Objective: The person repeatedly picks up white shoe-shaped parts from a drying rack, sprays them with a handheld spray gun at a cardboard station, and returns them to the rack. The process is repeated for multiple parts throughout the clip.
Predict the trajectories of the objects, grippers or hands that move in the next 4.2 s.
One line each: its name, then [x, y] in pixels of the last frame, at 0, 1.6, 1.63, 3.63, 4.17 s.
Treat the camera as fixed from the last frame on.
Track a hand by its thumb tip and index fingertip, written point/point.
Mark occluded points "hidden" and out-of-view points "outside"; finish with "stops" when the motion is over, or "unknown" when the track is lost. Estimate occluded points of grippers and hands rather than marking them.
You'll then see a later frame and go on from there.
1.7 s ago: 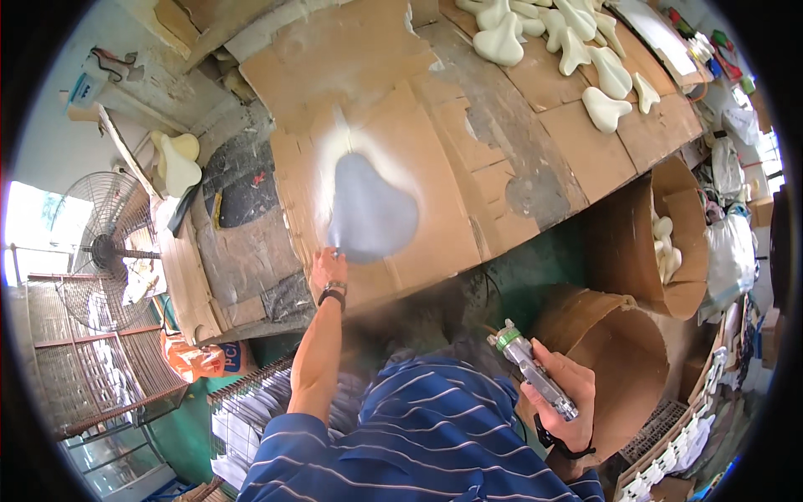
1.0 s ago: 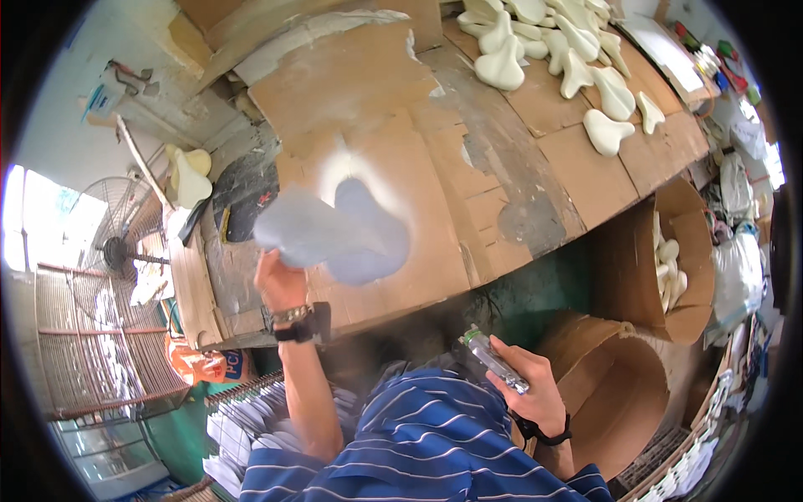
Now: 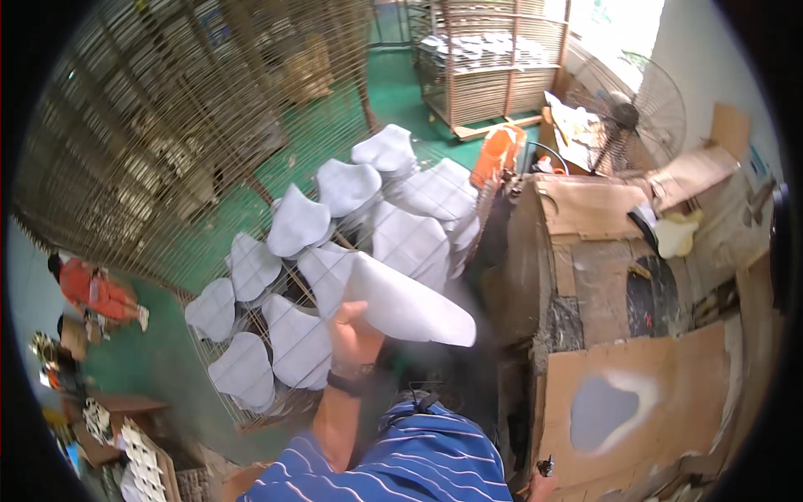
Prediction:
gray saddle-shaped fabric piece: [401, 305] [249, 272] [248, 273] hidden hidden
metal spray gun with green collar: [546, 467] [501, 428] [499, 427] outside [567, 501]
left hand: [360, 303]/[368, 272] [213, 298]/[218, 296] [217, 298]/[221, 298] [467, 341]/[471, 341] [464, 341]/[466, 339]
right hand: [538, 463]/[540, 462] [494, 438]/[498, 440] [495, 438]/[499, 441] outside outside/[584, 500]

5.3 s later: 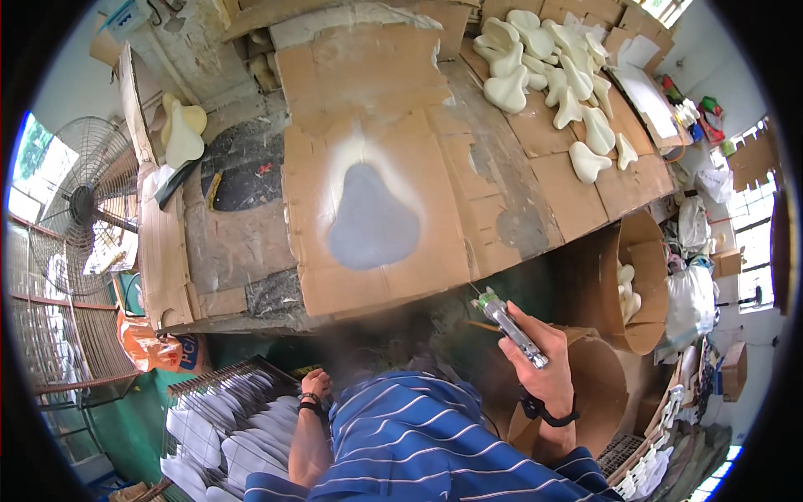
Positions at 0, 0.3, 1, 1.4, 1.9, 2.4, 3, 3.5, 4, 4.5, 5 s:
gray saddle-shaped fabric piece: [371, 222] [371, 222] [371, 222] [371, 222] [371, 222] [371, 222] [371, 222] [371, 222] [367, 212] [314, 346] outside
metal spray gun with green collar: [509, 328] [522, 338] [487, 336] [492, 342] [499, 324] [495, 345] [516, 357] [515, 344] [514, 334] [470, 328] [408, 354]
left hand: [325, 374]/[323, 368] [326, 381]/[324, 376] [326, 378]/[325, 374] [328, 377]/[327, 374] [326, 374]/[326, 370] [329, 373]/[327, 369] [330, 306]/[330, 305] [336, 259]/[326, 248] [325, 232]/[324, 230] [294, 384]/[289, 366] outside
right hand: [504, 343]/[511, 305] [517, 356]/[522, 319] [483, 353]/[485, 308] [492, 356]/[491, 316] [494, 342]/[498, 299] [501, 358]/[495, 314] [514, 369]/[514, 333] [509, 361]/[517, 324] [510, 348]/[514, 319] [475, 341]/[461, 319] [422, 360]/[400, 357]

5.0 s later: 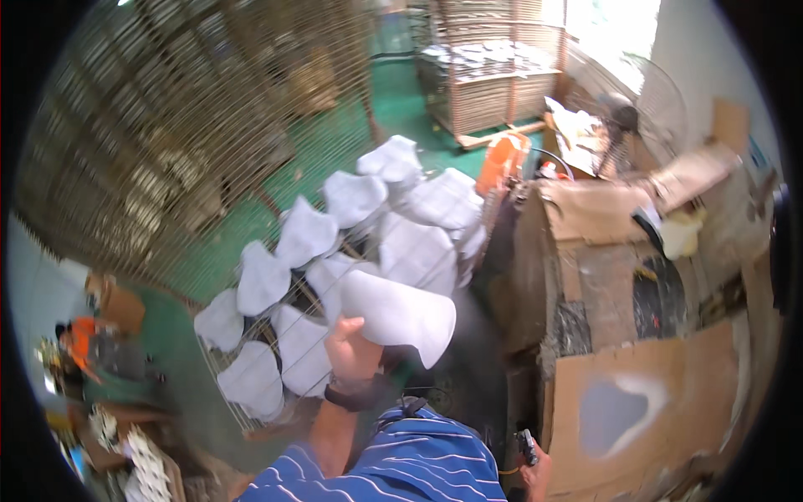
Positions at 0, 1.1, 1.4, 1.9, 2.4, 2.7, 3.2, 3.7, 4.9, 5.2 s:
gray saddle-shaped fabric piece: [399, 315] [204, 322] [214, 316] [212, 316] [212, 316] hidden hidden hidden hidden hidden
metal spray gun with green collar: [527, 447] [447, 389] [449, 392] [453, 392] [483, 416] [503, 444] [506, 488] outside outside outside
left hand: [355, 323]/[369, 293] [218, 343]/[206, 355] [231, 342]/[216, 343] [225, 338]/[213, 347] [367, 327]/[367, 312] [433, 378]/[437, 364] [433, 361]/[434, 359] [462, 348]/[464, 350] [472, 349]/[473, 348] [465, 349]/[465, 351]
right hand: [519, 458]/[525, 440] [444, 394]/[450, 390] [442, 394]/[448, 391] [446, 393]/[452, 391] [478, 426]/[482, 412] [496, 454]/[504, 448] [494, 490]/[513, 490] outside outside outside

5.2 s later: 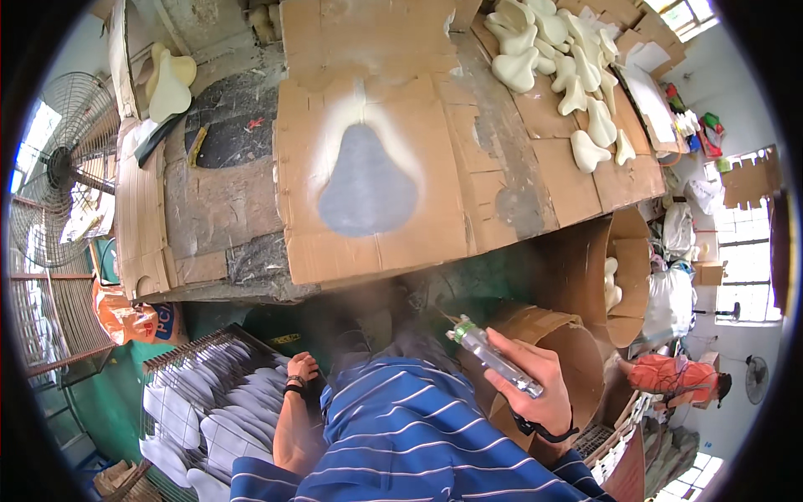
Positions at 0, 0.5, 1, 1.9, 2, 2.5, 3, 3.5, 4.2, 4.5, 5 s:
metal spray gun with green collar: [494, 356] [499, 302] [505, 322] [514, 321] [519, 324] [537, 330] [536, 347] [528, 319] [510, 277] [508, 274] [495, 260]
left hand: [308, 355]/[310, 351] [314, 347]/[313, 344] [315, 346]/[314, 344] [318, 350]/[318, 345] [318, 347]/[318, 343] [320, 346]/[319, 341] [319, 306]/[318, 300] [326, 223]/[311, 211] [334, 212]/[323, 200] stops
right hand: [493, 375]/[493, 331] [492, 317]/[502, 274] [498, 338]/[506, 295] [506, 342]/[514, 297] [511, 345]/[518, 299] [527, 352]/[534, 313] [530, 360]/[537, 327] [520, 332]/[526, 305] [508, 293]/[507, 267] [506, 290]/[506, 264] [494, 276]/[493, 247]

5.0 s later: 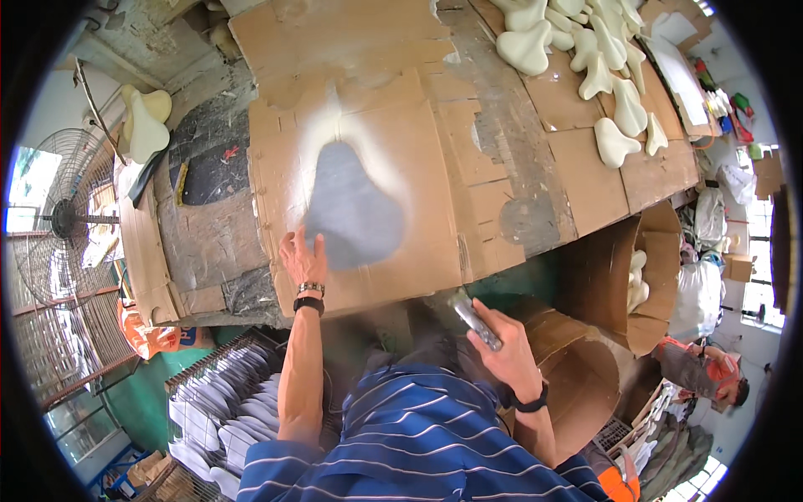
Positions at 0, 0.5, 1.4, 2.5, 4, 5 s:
gray saddle-shaped fabric piece: [351, 211] [351, 211] [351, 211] [345, 210] [216, 425] outside
metal spray gun with green collar: [474, 320] [447, 191] [453, 207] stops
left hand: [320, 241]/[303, 228] [303, 275]/[304, 282] [309, 273]/[308, 281] [315, 273]/[312, 281] [255, 415]/[270, 383] outside
right hand: [475, 333]/[477, 301] [448, 226]/[450, 196] [404, 208]/[407, 206] [396, 211]/[400, 209] [238, 393]/[229, 374] [266, 495]/[277, 492]

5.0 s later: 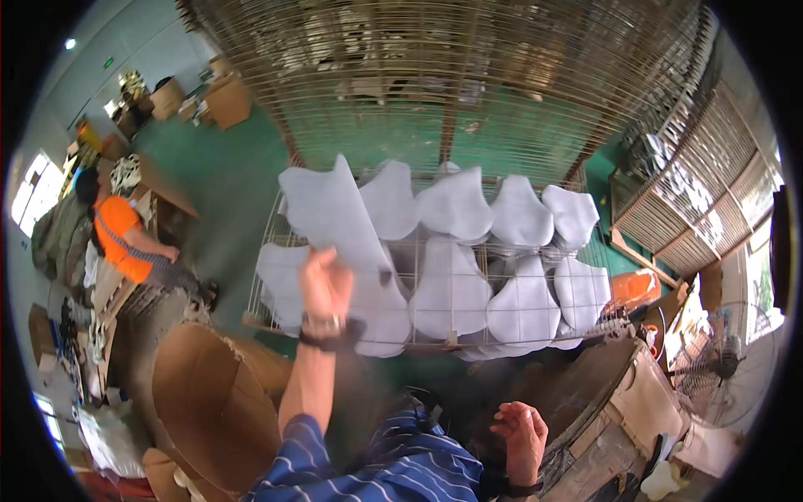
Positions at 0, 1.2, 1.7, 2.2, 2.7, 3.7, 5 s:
gray saddle-shaped fabric piece: [339, 222] [291, 278] [297, 278] stops
left hand: [327, 249]/[327, 234] [303, 309]/[287, 310] [320, 312]/[277, 309] [417, 352]/[401, 327] [419, 382]/[420, 375] [425, 397]/[422, 396] [564, 361]/[575, 357]
right hand: [529, 411]/[513, 407] [504, 415]/[496, 414] [501, 423]/[494, 422] [491, 473]/[490, 476] outside outside [540, 487]/[547, 486]

